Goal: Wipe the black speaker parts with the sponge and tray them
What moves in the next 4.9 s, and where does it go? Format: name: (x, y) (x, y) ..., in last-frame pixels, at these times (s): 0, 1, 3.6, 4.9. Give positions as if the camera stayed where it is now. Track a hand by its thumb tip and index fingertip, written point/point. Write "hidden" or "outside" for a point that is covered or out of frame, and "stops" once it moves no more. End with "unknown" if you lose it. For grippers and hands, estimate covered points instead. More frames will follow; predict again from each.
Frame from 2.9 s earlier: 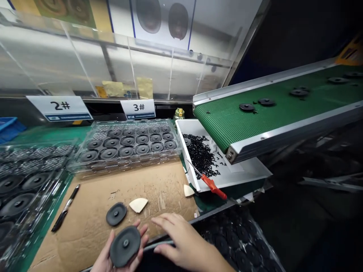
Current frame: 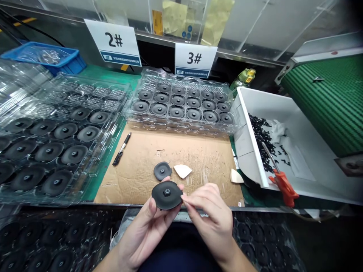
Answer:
black speaker diaphragm: (167, 194) (151, 187) (185, 189) (168, 196)
white wedge sponge: (183, 171) (183, 171) (203, 158) (172, 199)
left hand: (155, 194)/(167, 181) (142, 192)/(147, 173) (177, 188)/(184, 171) (170, 205)/(176, 182)
right hand: (188, 203)/(182, 201) (206, 175)/(202, 167) (206, 164)/(198, 155) (185, 213)/(161, 211)

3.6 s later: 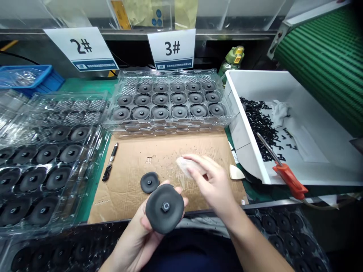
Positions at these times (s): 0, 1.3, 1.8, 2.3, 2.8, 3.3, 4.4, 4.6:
black speaker diaphragm: (165, 208) (142, 223) (147, 236) (146, 244) (146, 242) (146, 240) (152, 209) (148, 206)
white wedge sponge: (185, 166) (133, 236) (186, 217) (187, 216) (185, 215) (185, 212) (151, 234) (197, 180)
left hand: (151, 212)/(166, 184) (139, 238)/(155, 201) (116, 248)/(155, 203) (114, 256)/(154, 207) (114, 255)/(154, 205) (117, 252)/(154, 205) (134, 204)/(157, 192) (130, 203)/(155, 191)
right hand: (190, 172)/(179, 164) (142, 262)/(115, 260) (184, 218)/(179, 206) (181, 220)/(175, 207) (180, 220)/(174, 205) (182, 214)/(175, 201) (177, 237)/(160, 232) (199, 188)/(194, 174)

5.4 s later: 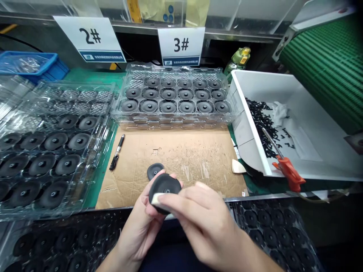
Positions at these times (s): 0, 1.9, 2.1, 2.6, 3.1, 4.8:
black speaker diaphragm: (166, 190) (162, 203) (158, 200) (164, 207) (155, 210) (151, 211)
white wedge sponge: (159, 201) (141, 203) (188, 176) (154, 194) (134, 197) (136, 193)
left hand: (158, 199)/(164, 173) (151, 205)/(170, 181) (135, 208)/(161, 177) (149, 214)/(163, 181) (143, 206)/(158, 176) (133, 203)/(157, 174)
right hand: (183, 210)/(161, 198) (169, 194)/(149, 192) (191, 175)/(182, 167) (167, 201)/(144, 202) (156, 204)/(131, 207) (155, 190)/(133, 193)

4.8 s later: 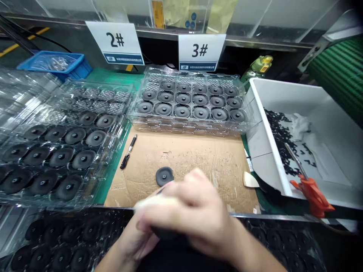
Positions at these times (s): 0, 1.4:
black speaker diaphragm: (166, 223) (178, 208)
white wedge sponge: (153, 202) (197, 176)
left hand: (150, 213)/(171, 182) (182, 227)/(153, 177)
right hand: (175, 204)/(153, 203) (202, 208)/(198, 198)

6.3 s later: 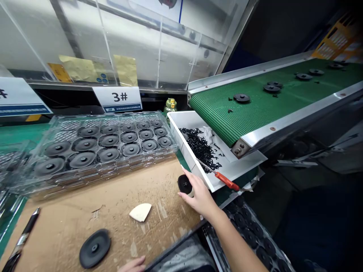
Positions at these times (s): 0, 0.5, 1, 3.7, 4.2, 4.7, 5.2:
black speaker diaphragm: (185, 184) (126, 269) outside outside outside outside outside
white wedge sponge: (141, 212) (141, 212) (141, 212) (140, 248) outside outside (146, 252)
right hand: (181, 194)/(183, 170) outside/(117, 242) outside/(90, 265) (144, 245)/(134, 237) outside outside (144, 249)/(139, 237)

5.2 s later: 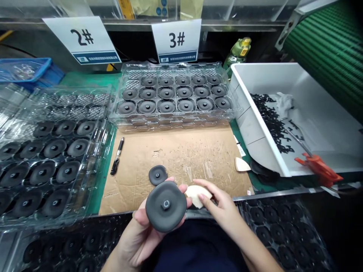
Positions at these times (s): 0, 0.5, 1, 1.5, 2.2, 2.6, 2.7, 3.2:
black speaker diaphragm: (166, 206) (169, 202) (162, 199) (156, 196) (157, 195) (160, 195) (165, 197) (161, 188)
white wedge sponge: (197, 195) (204, 187) (211, 200) (197, 207) (191, 212) (202, 192) (159, 200) (193, 174)
left hand: (144, 209)/(171, 181) (157, 216)/(168, 180) (157, 221)/(153, 179) (151, 215)/(150, 176) (158, 208)/(150, 175) (165, 206)/(154, 175) (162, 206)/(159, 176) (154, 191)/(159, 171)
right hand: (200, 194)/(194, 182) (205, 192)/(197, 174) (211, 210)/(203, 188) (201, 206)/(191, 194) (196, 218)/(184, 203) (205, 201)/(198, 180) (192, 206)/(173, 195) (195, 179)/(187, 171)

